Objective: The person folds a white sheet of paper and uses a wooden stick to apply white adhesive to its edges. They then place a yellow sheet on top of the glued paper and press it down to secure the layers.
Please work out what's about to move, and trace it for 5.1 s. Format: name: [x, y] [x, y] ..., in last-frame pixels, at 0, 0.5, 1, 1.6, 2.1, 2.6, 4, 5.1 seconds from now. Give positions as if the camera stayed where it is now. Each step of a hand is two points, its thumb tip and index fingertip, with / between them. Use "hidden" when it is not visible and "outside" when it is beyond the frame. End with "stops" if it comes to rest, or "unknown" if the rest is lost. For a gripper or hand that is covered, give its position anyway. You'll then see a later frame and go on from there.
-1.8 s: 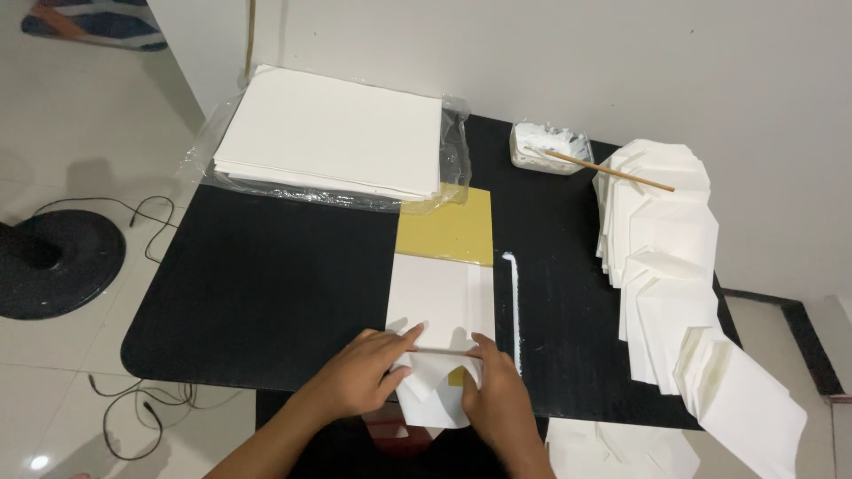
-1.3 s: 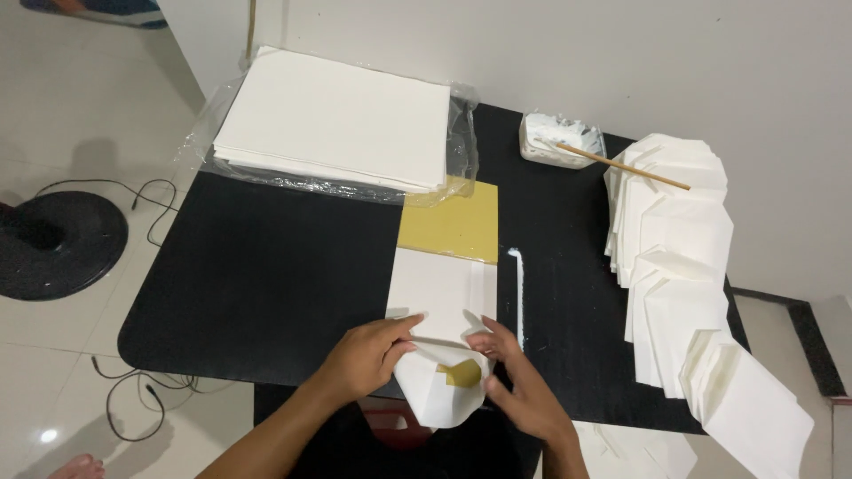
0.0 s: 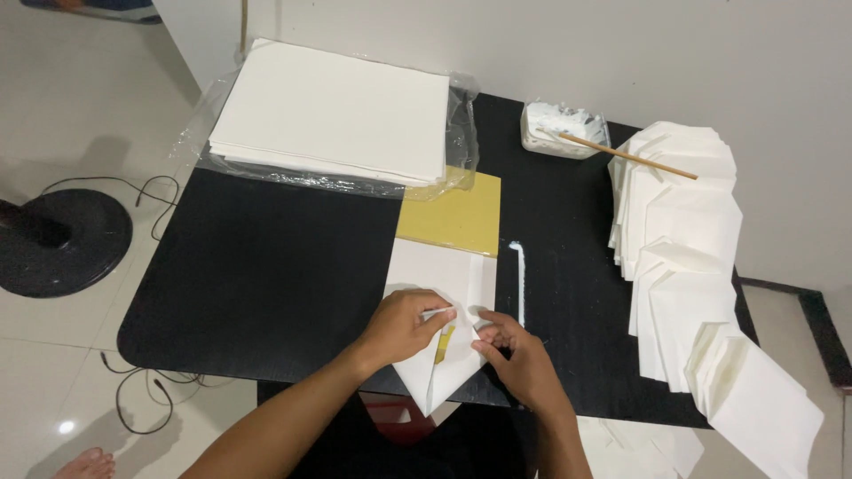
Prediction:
left hand: [454, 311]/[455, 314] [420, 346]/[427, 324] [438, 335]/[449, 320] [451, 303]/[447, 317] [424, 341]/[433, 317] [427, 346]/[437, 302] [448, 296]/[443, 305] [433, 327]/[433, 329]
right hand: [475, 346]/[476, 317] [475, 351]/[471, 324] [462, 360]/[475, 316] [471, 335]/[473, 306] [462, 338]/[464, 310] [455, 343]/[458, 304] [465, 335]/[462, 312] [461, 339]/[466, 305]

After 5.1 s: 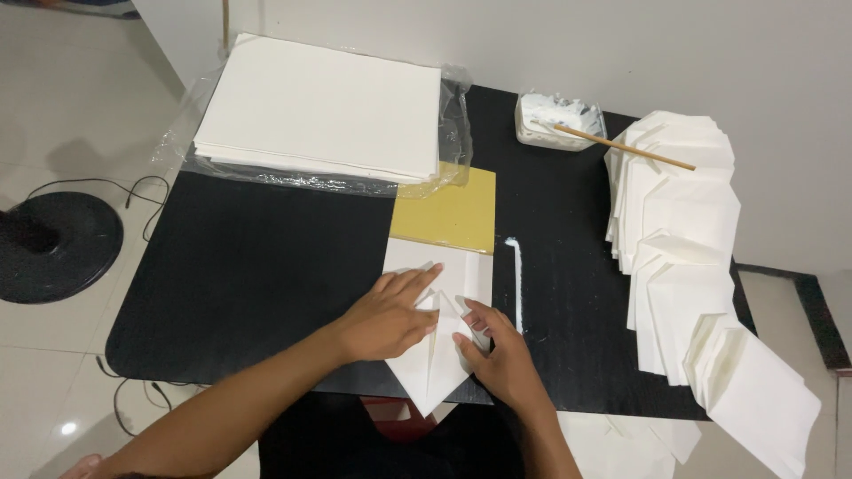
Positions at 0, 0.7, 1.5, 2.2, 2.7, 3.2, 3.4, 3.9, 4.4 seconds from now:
left hand: [430, 328]/[430, 330] [426, 329]/[433, 293] [423, 334]/[428, 293] [427, 360]/[426, 291] [425, 383]/[425, 322] [415, 410]/[423, 359] [413, 405]/[422, 368] [396, 400]/[414, 389] [421, 368]/[414, 368]
right hand: [458, 339]/[463, 304] [456, 340]/[451, 304] [450, 331]/[437, 296] [444, 313]/[436, 284] [437, 376]/[444, 333] [420, 417]/[424, 363] [431, 408]/[421, 373] [448, 410]/[435, 389] [436, 380]/[455, 357]

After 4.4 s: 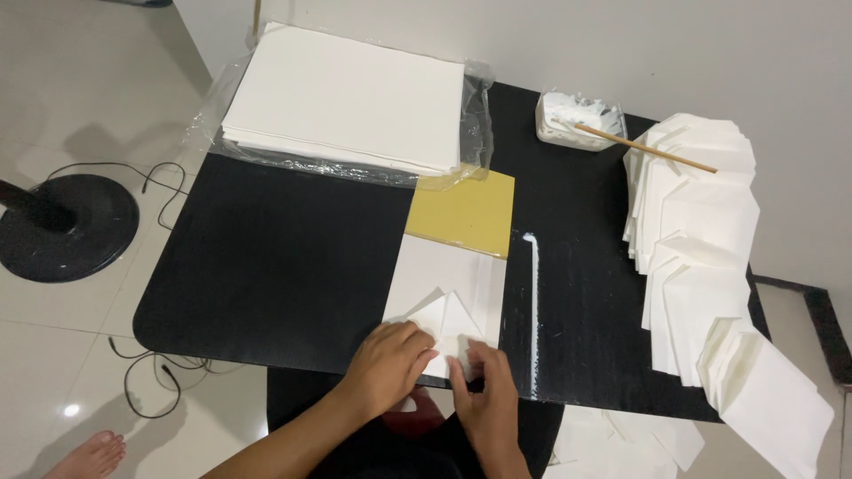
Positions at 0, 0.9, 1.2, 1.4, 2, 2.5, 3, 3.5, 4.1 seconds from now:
left hand: [434, 352]/[427, 352] [425, 309]/[422, 286] [423, 313]/[428, 314] [418, 323]/[425, 328] [430, 309]/[435, 316] [420, 338]/[434, 346] [416, 360]/[439, 352] [427, 350]/[434, 339] [424, 332]/[439, 301]
right hand: [449, 365]/[468, 343] [463, 324]/[469, 313] [463, 330]/[464, 321] [466, 338]/[459, 328] [465, 326]/[464, 320] [465, 356]/[442, 340] [454, 400]/[448, 331] [437, 361]/[451, 329] [516, 283]/[530, 272]

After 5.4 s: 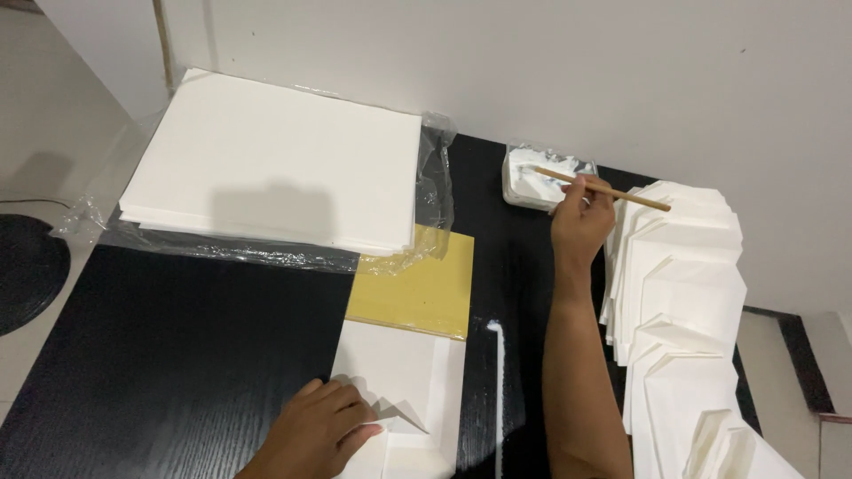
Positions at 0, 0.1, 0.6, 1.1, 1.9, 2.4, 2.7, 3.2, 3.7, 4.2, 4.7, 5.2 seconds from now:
folded white paper bag: [398, 403] [398, 403] [397, 405] [394, 424] [390, 432] stops
wooden glue stick: [600, 188] [606, 191] [630, 203] [651, 264] [518, 417] [536, 444] [509, 423] [534, 437] [556, 445] stops
left hand: [378, 429]/[368, 424] [378, 430]/[369, 424] [376, 430]/[371, 420] [376, 431]/[369, 418] [355, 434]/[354, 429] stops
right hand: [583, 180]/[575, 180] [586, 181]/[578, 182] [616, 191]/[610, 191] [666, 252]/[640, 262] [481, 430]/[468, 422] [479, 443]/[467, 431] [465, 435]/[457, 431] [484, 446]/[470, 438] [505, 452]/[488, 441] [507, 449]/[488, 436] [513, 451]/[493, 441] [500, 459]/[494, 444]

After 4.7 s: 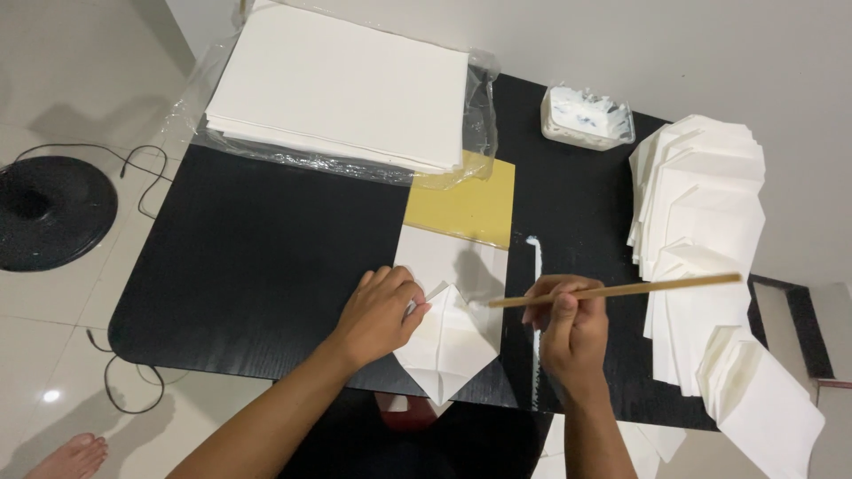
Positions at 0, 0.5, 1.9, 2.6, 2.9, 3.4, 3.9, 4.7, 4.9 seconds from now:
wooden glue stick: [612, 291] [610, 291] [586, 315] [581, 309] [608, 327] [605, 336] [621, 405] [604, 360] [588, 359]
left hand: [420, 309]/[416, 307] [419, 308]/[416, 306] [417, 339]/[427, 299] [416, 337]/[420, 301] [416, 335]/[421, 303] [413, 327]/[428, 294] [421, 329]/[432, 298] stops
right hand: [572, 291]/[551, 292] [562, 295]/[552, 295] [533, 296]/[556, 311] [524, 290]/[545, 300] [549, 298]/[566, 310] [545, 309]/[563, 315] [546, 345]/[585, 347] [565, 330]/[581, 340] [550, 332]/[572, 344]

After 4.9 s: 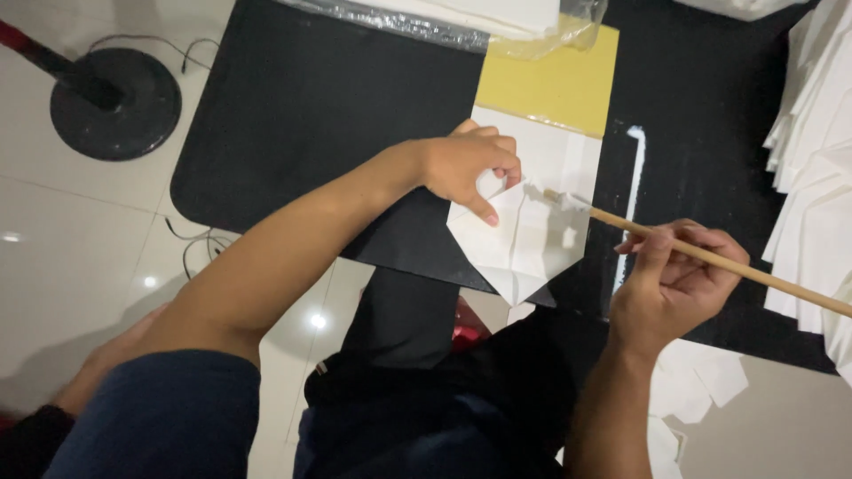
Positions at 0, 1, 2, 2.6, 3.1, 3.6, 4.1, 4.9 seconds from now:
wooden glue stick: [715, 259] [733, 303] [685, 323] [675, 326] [668, 316] [659, 307] [663, 295] [649, 311]
right hand: [663, 226]/[694, 241] [664, 247]/[682, 258] [610, 251]/[632, 253] [597, 249]/[620, 249] [593, 243]/[617, 241] [581, 233]/[605, 230] [580, 227]/[600, 222] [589, 254]/[612, 252]

